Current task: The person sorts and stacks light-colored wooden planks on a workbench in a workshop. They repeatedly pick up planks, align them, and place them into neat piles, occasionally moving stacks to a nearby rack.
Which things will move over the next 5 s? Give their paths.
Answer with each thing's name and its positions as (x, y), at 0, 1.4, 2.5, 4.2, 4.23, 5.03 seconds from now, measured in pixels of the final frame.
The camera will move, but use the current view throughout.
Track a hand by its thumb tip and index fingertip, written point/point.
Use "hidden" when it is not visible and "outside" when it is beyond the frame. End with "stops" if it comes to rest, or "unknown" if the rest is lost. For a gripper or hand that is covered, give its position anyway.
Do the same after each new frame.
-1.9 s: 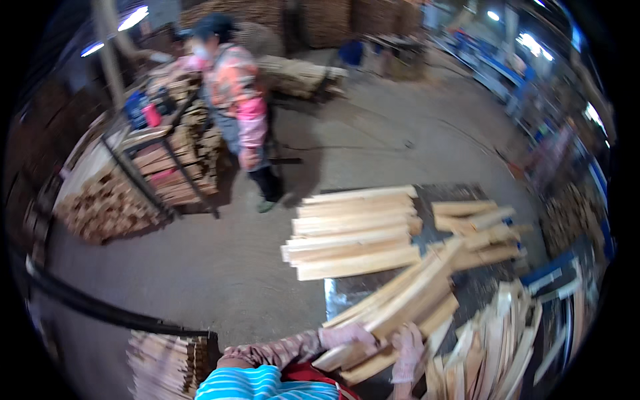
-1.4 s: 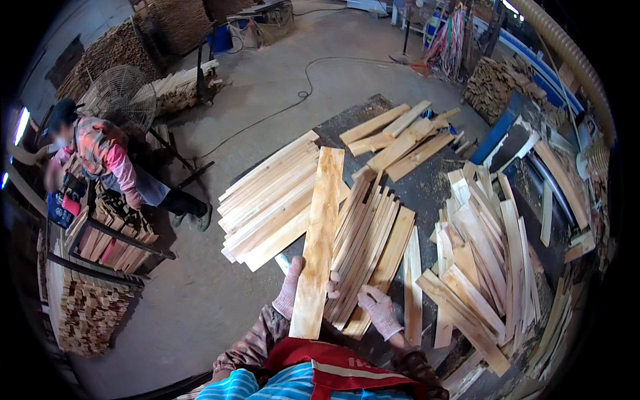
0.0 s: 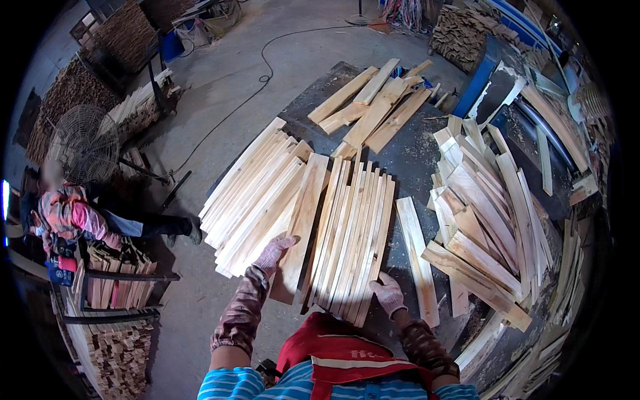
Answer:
pale plank with amber grain: (302, 226) (306, 211) (290, 207) (277, 227) stops
bundle of pale wooden planks: (350, 240) (349, 232) (355, 236) (402, 224) (399, 228) (369, 370)
left hand: (295, 239)/(298, 235) (301, 237)/(299, 232) (264, 236)/(260, 226) (366, 265)/(346, 218) (365, 275)/(346, 227) (355, 395)/(326, 378)
right hand: (372, 282)/(374, 273) (379, 255)/(380, 255) (425, 224)/(402, 213) (407, 265)/(419, 249) (407, 270)/(419, 253) (386, 372)/(386, 347)

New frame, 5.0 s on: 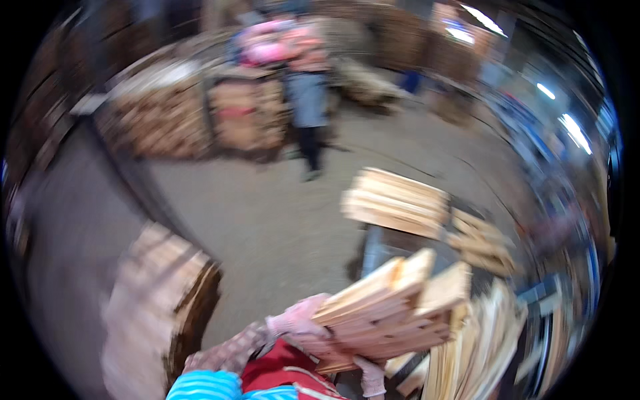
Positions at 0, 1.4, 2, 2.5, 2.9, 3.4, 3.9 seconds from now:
bundle of pale wooden planks: (385, 315) (107, 399) (125, 393) hidden hidden hidden hidden
left hand: (328, 335)/(331, 302) outside outside (138, 385)/(138, 386) (155, 379)/(156, 379) (173, 343)/(173, 342) (194, 267)/(195, 273)
right hand: (352, 352)/(367, 340) outside/(134, 391) outside/(149, 398) outside outside (223, 360)/(218, 350) (248, 332)/(244, 315)

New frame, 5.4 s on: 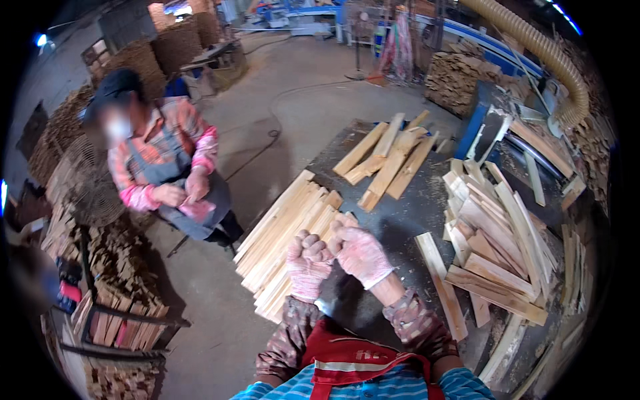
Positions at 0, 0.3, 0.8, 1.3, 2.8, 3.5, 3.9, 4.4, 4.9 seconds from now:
pale plank with a yellow streak: (442, 283) (442, 283) (435, 282) (436, 290) (437, 254) (426, 246) (442, 270) (423, 268) (411, 280)
pair of dark-streaked planks: hidden hidden hidden hidden (448, 260) (441, 270) (478, 276) (490, 262) (532, 356)
left hand: (294, 239)/(300, 242) (322, 228)/(333, 234) (409, 243)/(431, 243) (432, 304)/(432, 307) (436, 285)/(442, 290) (430, 281)/(435, 283) (438, 290)/(437, 289) (412, 292)/(409, 299) (415, 291)/(404, 276)
right hand: (343, 233)/(341, 223) (364, 277)/(367, 270) (445, 331)/(461, 320) (437, 335)/(443, 327) (443, 312)/(452, 292) (432, 330)/(450, 302) (477, 315)/(467, 303) (481, 308)/(476, 300) (508, 374)/(511, 374)

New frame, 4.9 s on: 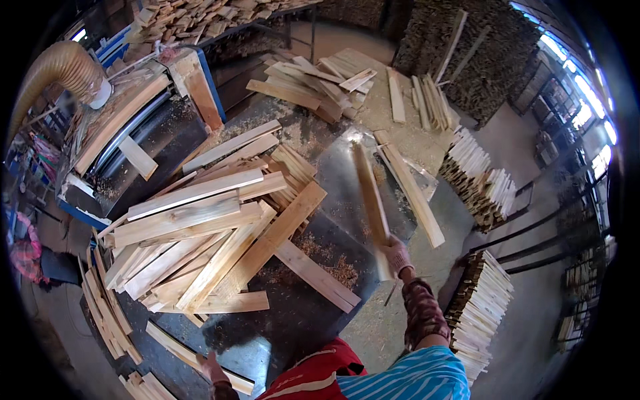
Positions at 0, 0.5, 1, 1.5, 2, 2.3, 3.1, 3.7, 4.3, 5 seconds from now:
pair of dark-streaked planks: (372, 208) (404, 187) (401, 195) stops
wide tan plank: (272, 238) (272, 238) (261, 252) (227, 314) (185, 381) outside (180, 398) (173, 399) outside outside
yellowish wooden plank: (226, 258) (226, 258) (226, 258) (226, 258) (193, 288) (185, 371) (160, 373) (173, 384) (164, 381) (192, 363)
pale knotty plank: hidden hidden hidden hidden (207, 301) (207, 301) (207, 301) (207, 301) (207, 301) (197, 344)
left hand: (214, 351)/(200, 351) (252, 282)/(250, 282) (256, 307)/(259, 306) (251, 321)/(252, 311) (183, 377)/(184, 369) outside/(176, 392) outside outside (163, 371)/(168, 358) (192, 356)/(193, 352)
right hand: (378, 246)/(384, 236) (414, 219)/(414, 215) (290, 235)/(276, 220) (262, 301)/(261, 295) (237, 287)/(226, 280) (207, 370)/(206, 371) (181, 375)/(177, 374) (188, 373)/(190, 380) (207, 349)/(198, 333) (250, 356)/(244, 374)

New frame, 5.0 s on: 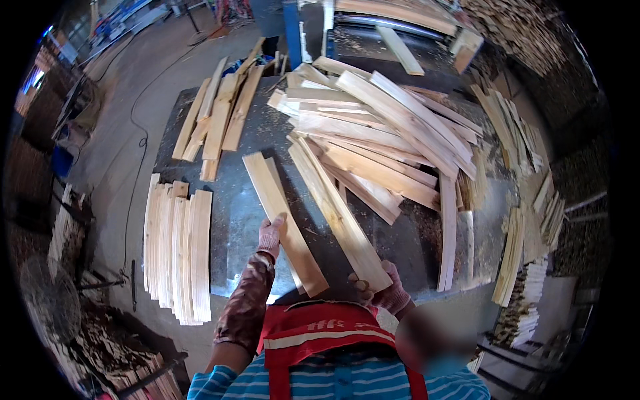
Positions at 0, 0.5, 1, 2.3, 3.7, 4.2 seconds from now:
pale knotty plank: (339, 215) (342, 212) (319, 181) hidden (277, 207) hidden
orange-tan wooden plank: (382, 176) (382, 176) (375, 175) (351, 197) (321, 220) (279, 213)
whitish wooden plank: (366, 193) (366, 193) (366, 193) (375, 196) (353, 181) (351, 198)
left hand: (283, 218)/(281, 216) (340, 218)/(340, 211) (333, 207)/(332, 198) (351, 200)/(350, 189) (327, 235)/(327, 218) (290, 236)/(269, 228)
right hand: (384, 263)/(355, 273) (387, 268)/(361, 273) (393, 201)/(408, 180) (376, 212)/(364, 214) (359, 224)/(366, 208) (365, 250)/(376, 224)

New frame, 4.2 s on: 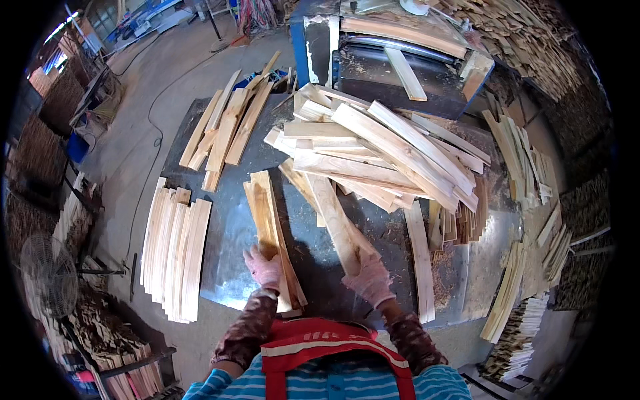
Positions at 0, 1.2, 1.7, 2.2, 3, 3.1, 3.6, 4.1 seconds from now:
whitish wooden plank: (338, 222) (259, 233) stops
plank with dark speckled grain: hidden (325, 235) (269, 244) (230, 236) (343, 250) (356, 251) (356, 250) (327, 170)
thin wooden strip: hidden (304, 233) (311, 233) (302, 136) hidden hidden hidden hidden
smooth white plank: (406, 74) (406, 74) (406, 74) (406, 74) (410, 101) (412, 102) (411, 105) (405, 118)
left hand: (277, 253)/(259, 243) (283, 259)/(271, 248) (262, 247)/(276, 248) (234, 252)/(248, 243) (317, 285)/(315, 289) (331, 285)/(330, 287) (339, 282)/(337, 287) (330, 203)/(332, 192)
right hand: (346, 275)/(361, 250) (357, 268)/(356, 269) (331, 271)/(336, 267) (337, 209)/(341, 195) (401, 160)/(383, 156) (406, 165)/(396, 160) (398, 163)/(388, 162) (346, 230)/(342, 222)

